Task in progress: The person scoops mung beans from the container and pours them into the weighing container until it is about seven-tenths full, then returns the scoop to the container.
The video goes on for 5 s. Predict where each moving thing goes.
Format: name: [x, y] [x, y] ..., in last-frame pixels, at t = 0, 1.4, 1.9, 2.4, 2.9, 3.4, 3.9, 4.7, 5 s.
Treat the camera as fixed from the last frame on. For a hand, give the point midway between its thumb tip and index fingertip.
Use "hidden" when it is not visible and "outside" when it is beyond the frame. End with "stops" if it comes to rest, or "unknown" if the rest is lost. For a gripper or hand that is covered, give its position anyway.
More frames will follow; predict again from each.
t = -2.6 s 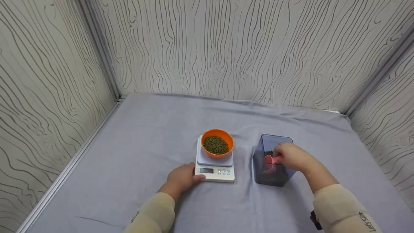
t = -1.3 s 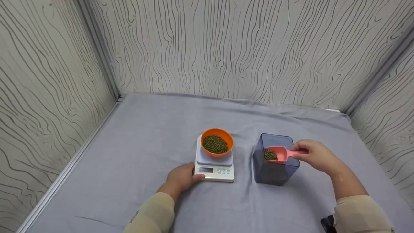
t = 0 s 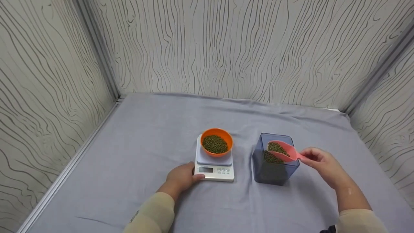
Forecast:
pink plastic scoop: [287, 152] [265, 135] [247, 137] [242, 138] [237, 138] [236, 137] [237, 137] [252, 134] [266, 134]
right hand: [303, 162] [280, 146] [263, 146] [258, 146] [253, 144] [253, 142] [254, 142] [269, 143] [283, 143]

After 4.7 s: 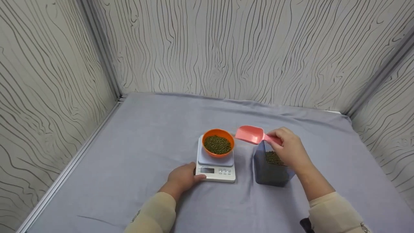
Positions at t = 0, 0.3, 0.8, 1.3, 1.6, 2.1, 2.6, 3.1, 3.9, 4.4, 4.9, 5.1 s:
pink plastic scoop: [254, 135] [268, 136] [287, 144] [285, 154] [283, 157] [281, 160] [274, 160] [272, 159] [274, 158] [280, 158] [284, 157] [285, 157]
right hand: [271, 144] [285, 144] [305, 151] [300, 158] [299, 160] [294, 162] [286, 163] [282, 164] [287, 163] [294, 164] [300, 164] [302, 164]

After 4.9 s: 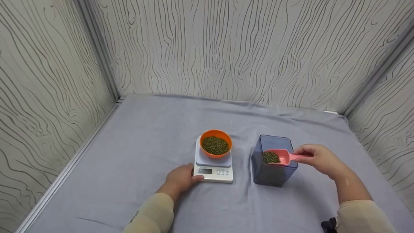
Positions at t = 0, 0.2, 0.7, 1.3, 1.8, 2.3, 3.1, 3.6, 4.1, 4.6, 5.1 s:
pink plastic scoop: [281, 157] [282, 157] [287, 157] [287, 156] [275, 146] [249, 139] [233, 138] [231, 136] [232, 134] [237, 133] [255, 135]
right hand: [297, 164] [299, 164] [303, 164] [302, 165] [292, 154] [265, 148] [248, 145] [247, 141] [249, 140] [254, 142] [273, 144]

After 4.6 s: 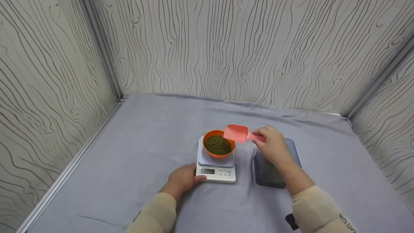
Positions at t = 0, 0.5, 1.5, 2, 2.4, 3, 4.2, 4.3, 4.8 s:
pink plastic scoop: [241, 134] [258, 136] [287, 155] [283, 158] [279, 160] [274, 161] [278, 155] [280, 155] [284, 154]
right hand: [257, 143] [276, 145] [303, 158] [289, 160] [287, 168] [285, 165] [291, 161] [294, 161] [300, 162]

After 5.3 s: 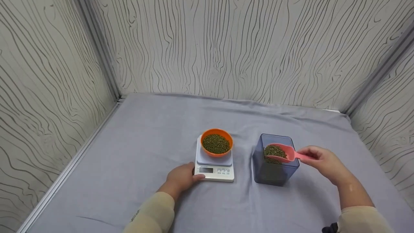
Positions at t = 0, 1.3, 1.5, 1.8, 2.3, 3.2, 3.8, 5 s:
pink plastic scoop: [285, 153] [287, 144] [283, 139] [266, 137] [247, 139] [231, 134] [229, 132] [289, 144]
right hand: [301, 161] [303, 157] [298, 152] [282, 148] [265, 148] [247, 142] [246, 137] [305, 148]

